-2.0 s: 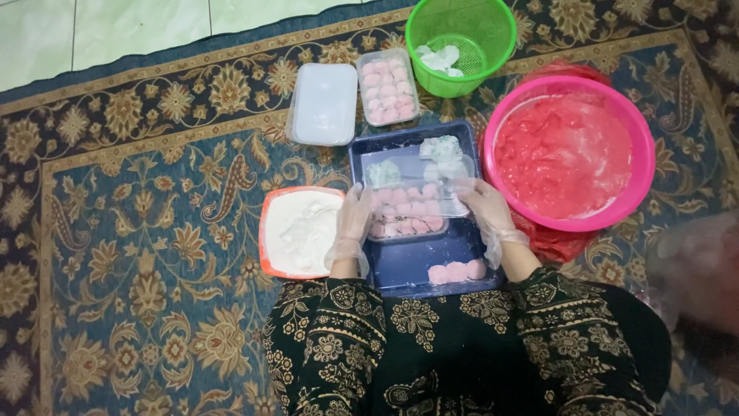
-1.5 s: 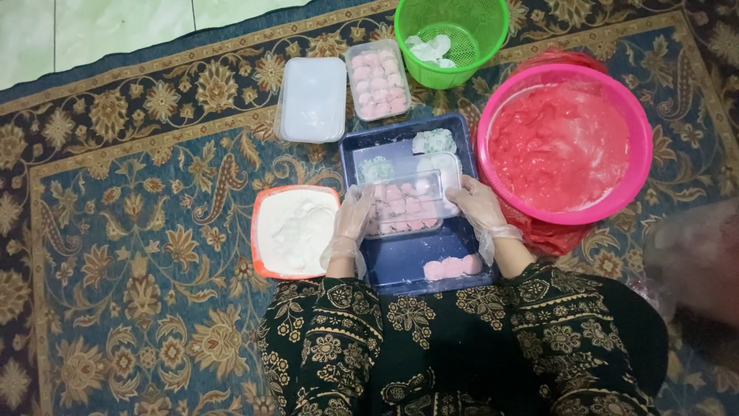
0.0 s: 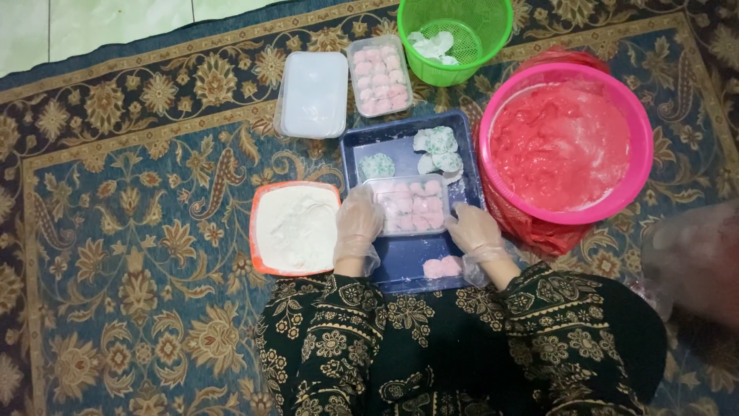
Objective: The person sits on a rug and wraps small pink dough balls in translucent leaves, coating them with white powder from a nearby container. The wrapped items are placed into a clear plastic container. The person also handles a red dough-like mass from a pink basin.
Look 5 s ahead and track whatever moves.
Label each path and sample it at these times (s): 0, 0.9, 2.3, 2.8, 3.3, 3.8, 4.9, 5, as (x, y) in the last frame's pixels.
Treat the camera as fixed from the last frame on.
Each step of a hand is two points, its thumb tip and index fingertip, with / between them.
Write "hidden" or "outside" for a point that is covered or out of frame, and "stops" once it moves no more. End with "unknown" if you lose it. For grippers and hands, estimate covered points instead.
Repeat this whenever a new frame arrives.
clear plastic container of pink dough balls: (406, 207) (406, 207) (410, 213) (412, 191) (403, 187) (392, 169) (381, 71) (377, 66)
clear plastic lid: (406, 205) (406, 205) (410, 211) (412, 190) (403, 185) (392, 167) (380, 68) (377, 64)
left hand: (373, 203)/(370, 197) (385, 207)/(370, 195) (380, 215)/(365, 186) (373, 181)/(356, 170) (366, 192)/(361, 174) (363, 175)/(357, 164) (348, 169)/(364, 164) (346, 169)/(365, 163)
right hand: (448, 219)/(451, 212) (453, 226)/(451, 237) (436, 193)/(441, 204) (443, 188)/(443, 191) (431, 190)/(428, 191) (419, 178)/(415, 173) (388, 81)/(392, 97) (391, 77)/(391, 95)

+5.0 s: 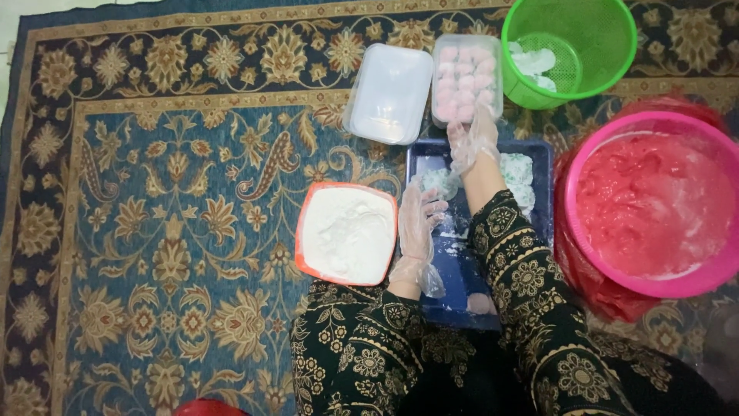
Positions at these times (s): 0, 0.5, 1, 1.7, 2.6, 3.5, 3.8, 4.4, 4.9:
clear plastic container of pink dough balls: (466, 83) (464, 107) stops
clear plastic lid: (466, 80) (465, 103) stops
piece of red dough: hidden hidden hidden hidden hidden hidden hidden (675, 272) (492, 325)
left hand: (411, 190)/(429, 185) (414, 187)/(423, 179) (438, 232)/(439, 219) (457, 301)/(445, 287) (442, 293)/(455, 269) (440, 278)/(450, 268) (435, 271)/(453, 259) (465, 304)/(464, 279) (515, 341)/(519, 341)
right hand: (482, 100)/(472, 115) (493, 154)/(474, 155) (527, 262)/(529, 253) (522, 285)/(522, 277) (617, 246)/(606, 228) (619, 250)/(612, 235) (617, 235)/(616, 217) (616, 281)/(659, 253) (483, 328)/(483, 307)

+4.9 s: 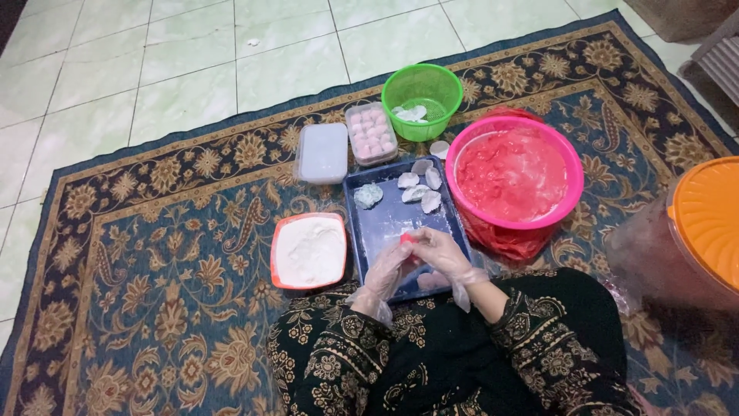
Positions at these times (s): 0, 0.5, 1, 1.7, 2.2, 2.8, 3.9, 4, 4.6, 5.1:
piece of red dough: (408, 239) (404, 242) (405, 247) (411, 250) (413, 242) (398, 250) (412, 241) (410, 236) (414, 221) (414, 231)
left hand: (416, 234)/(426, 242) (399, 233)/(403, 233) (415, 247)/(412, 243) (407, 239)/(408, 244) (402, 235)/(404, 239) (394, 236)/(400, 242) (411, 235)/(413, 239) (411, 230)/(412, 233) (395, 218)/(397, 220) (404, 220)/(419, 228)
right hand: (406, 247)/(405, 238) (415, 241)/(419, 222) (425, 236)/(421, 232) (411, 248)/(417, 244) (427, 234)/(429, 223) (390, 271)/(391, 231) (405, 248)/(414, 244) (408, 242)/(413, 238) (429, 219)/(434, 215) (410, 231)/(422, 210)

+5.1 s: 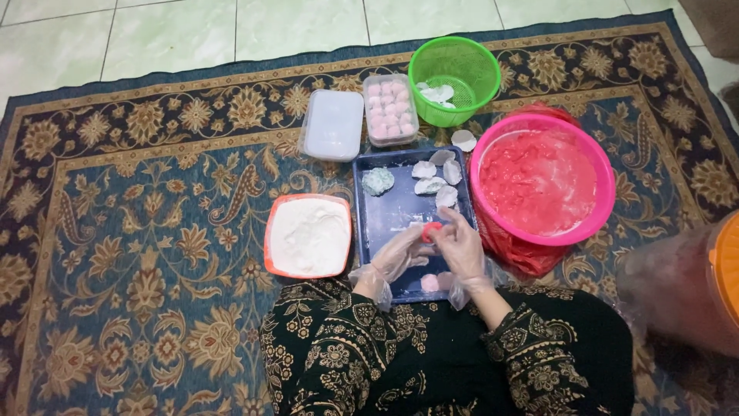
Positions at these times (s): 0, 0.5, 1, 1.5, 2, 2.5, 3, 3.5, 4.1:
piece of red dough: (432, 231) (421, 233) (423, 232) (423, 226) (425, 221) (423, 227) (427, 234) (422, 225) (396, 227)
left hand: (425, 219)/(438, 228) (420, 224)/(420, 229) (425, 227)/(423, 235) (408, 213)/(410, 220) (407, 213)/(422, 220) (420, 221)/(423, 229) (427, 225)/(425, 231) (413, 218)/(414, 224) (385, 223)/(386, 225)
right hand: (427, 231)/(442, 208) (413, 249)/(420, 220) (421, 238)/(427, 236) (426, 232)/(439, 229) (451, 222)/(456, 205) (416, 243)/(432, 212) (418, 235)/(425, 226) (422, 234)/(431, 227) (408, 214)/(413, 204)

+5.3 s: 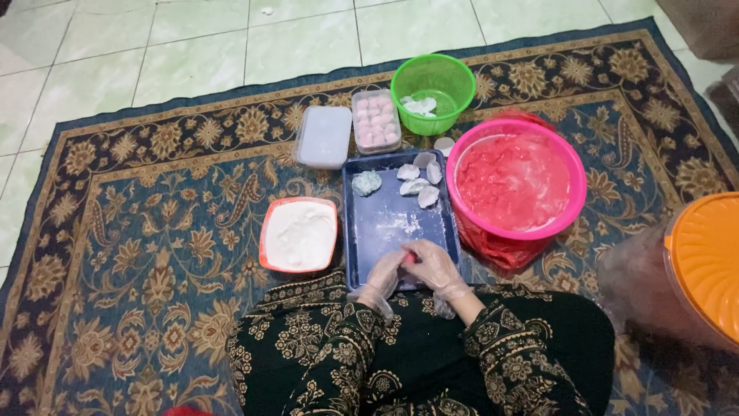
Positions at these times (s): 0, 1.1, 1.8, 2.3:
left hand: (405, 249)/(408, 253) (394, 242)/(399, 240) (401, 247)/(409, 250) (404, 248)/(405, 258)
right hand: (401, 262)/(400, 247) (413, 252)/(422, 245) (406, 252)/(406, 236) (395, 261)/(396, 248)

